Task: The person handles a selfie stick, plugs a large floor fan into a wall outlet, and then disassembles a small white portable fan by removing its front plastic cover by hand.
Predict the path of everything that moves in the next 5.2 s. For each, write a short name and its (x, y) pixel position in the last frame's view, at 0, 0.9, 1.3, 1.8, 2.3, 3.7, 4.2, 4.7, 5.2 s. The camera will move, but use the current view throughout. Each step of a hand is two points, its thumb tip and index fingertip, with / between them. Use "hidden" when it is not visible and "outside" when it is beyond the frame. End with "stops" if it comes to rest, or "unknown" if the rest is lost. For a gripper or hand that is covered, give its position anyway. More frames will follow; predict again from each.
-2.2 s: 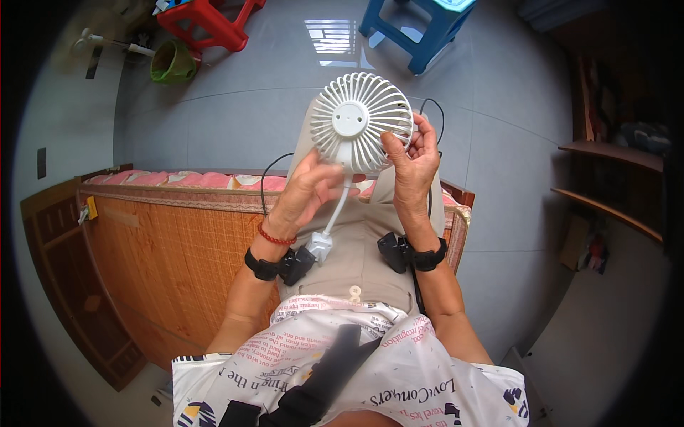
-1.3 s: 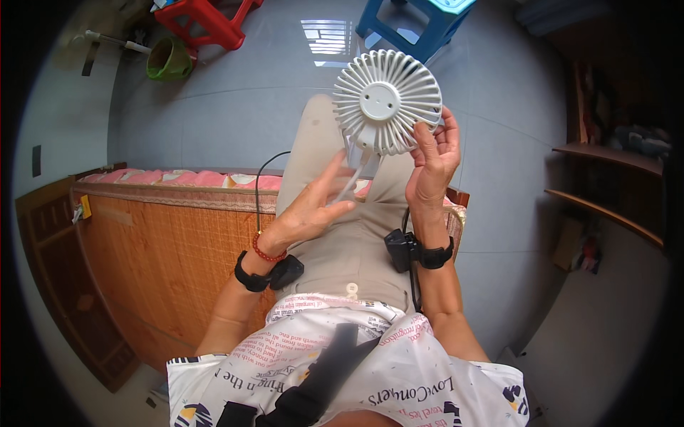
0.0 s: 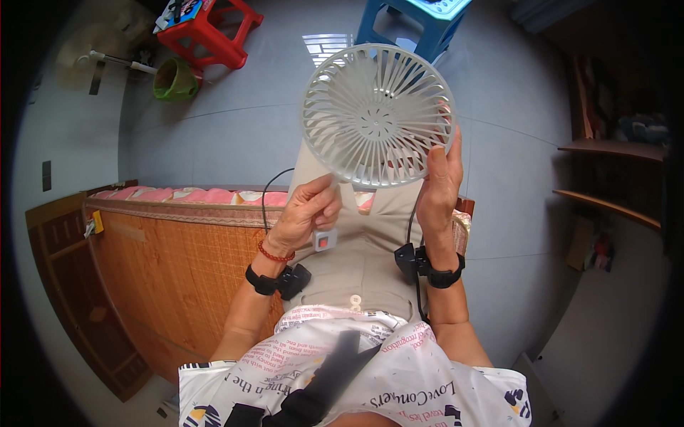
small white portable fan: (377, 120) (299, 155) (291, 165) (293, 166) (306, 158) (343, 138) (347, 136) (350, 135) (349, 147)
left hand: (327, 188)/(331, 197) (265, 221)/(275, 224) (262, 226)/(268, 231) (262, 229)/(270, 236) (271, 227)/(284, 212) (291, 229)/(293, 242) (309, 246)/(299, 239) (306, 252)/(296, 248) (309, 261)/(304, 257)
right hand: (437, 142)/(439, 109) (338, 169)/(358, 128) (323, 187)/(349, 131) (336, 187)/(355, 128) (346, 165)/(349, 135) (389, 164)/(405, 117) (393, 160)/(408, 116) (398, 157)/(407, 116) (399, 165)/(409, 113)

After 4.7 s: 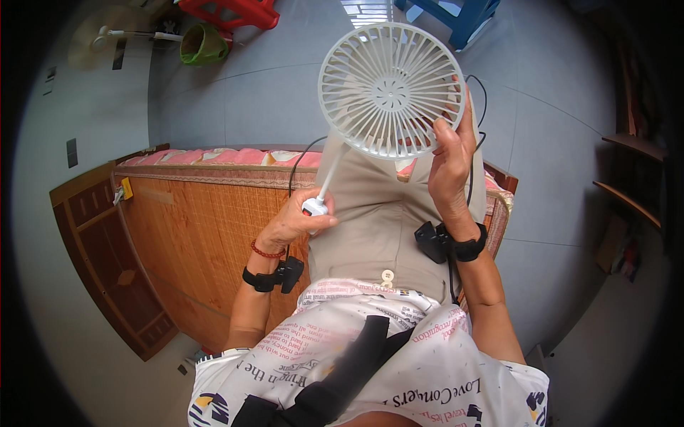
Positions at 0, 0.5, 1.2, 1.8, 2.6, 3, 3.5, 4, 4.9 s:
small white portable fan: (391, 95) (390, 108) (389, 104) (362, 92) (364, 96) (357, 96) (332, 90) (328, 92) (344, 86)
left hand: (338, 220)/(328, 214) (341, 229)/(335, 224) (356, 177)/(367, 183) (350, 166)/(357, 178) (346, 167)/(350, 176) (342, 165)/(350, 178) (326, 164)/(327, 192) (317, 168)/(314, 199) (336, 149)/(344, 167)
right hand: (445, 124)/(456, 79) (446, 133)/(459, 75) (454, 131)/(464, 71) (458, 106)/(435, 74) (432, 107)/(422, 77) (426, 111)/(422, 78) (400, 135)/(403, 97) (408, 123)/(402, 107) (395, 130)/(401, 93)

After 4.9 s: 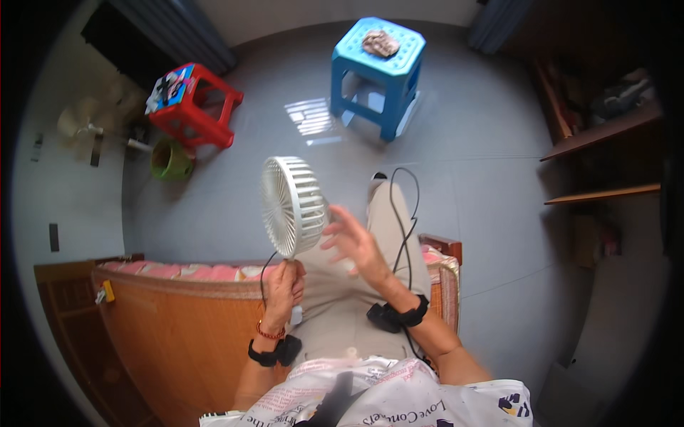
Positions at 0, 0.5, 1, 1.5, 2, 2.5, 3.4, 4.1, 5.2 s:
small white portable fan: (293, 208) (339, 182) (441, 98) (575, 153) (599, 229) (580, 356) (517, 421) outside outside
left hand: (294, 261)/(303, 274) (314, 224)/(314, 226) (363, 127)/(357, 131) (504, 110)/(486, 111) (572, 179)/(558, 171) (603, 267)/(585, 271) (540, 405)/(535, 404) outside unknown
right hand: (334, 240)/(336, 207) (370, 193)/(375, 167) (467, 92)/(476, 93) (594, 163)/(592, 169) (615, 229)/(617, 251) (586, 350)/(567, 372) (527, 425)/outside outside outside

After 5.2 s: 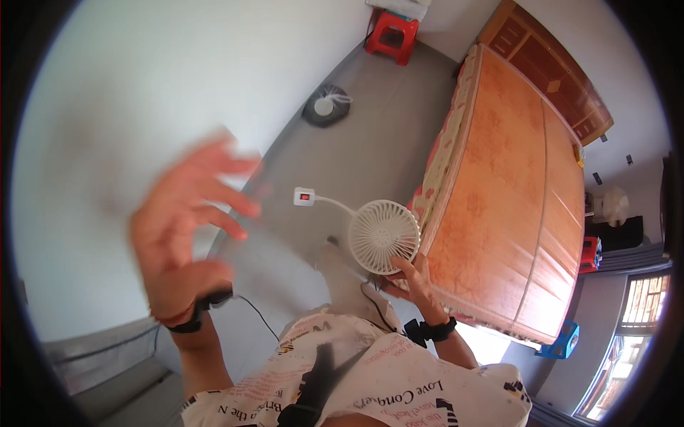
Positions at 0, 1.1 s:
left hand: (242, 269)/(244, 167) outside
right hand: (393, 262)/(393, 247) (428, 71)/(428, 77)

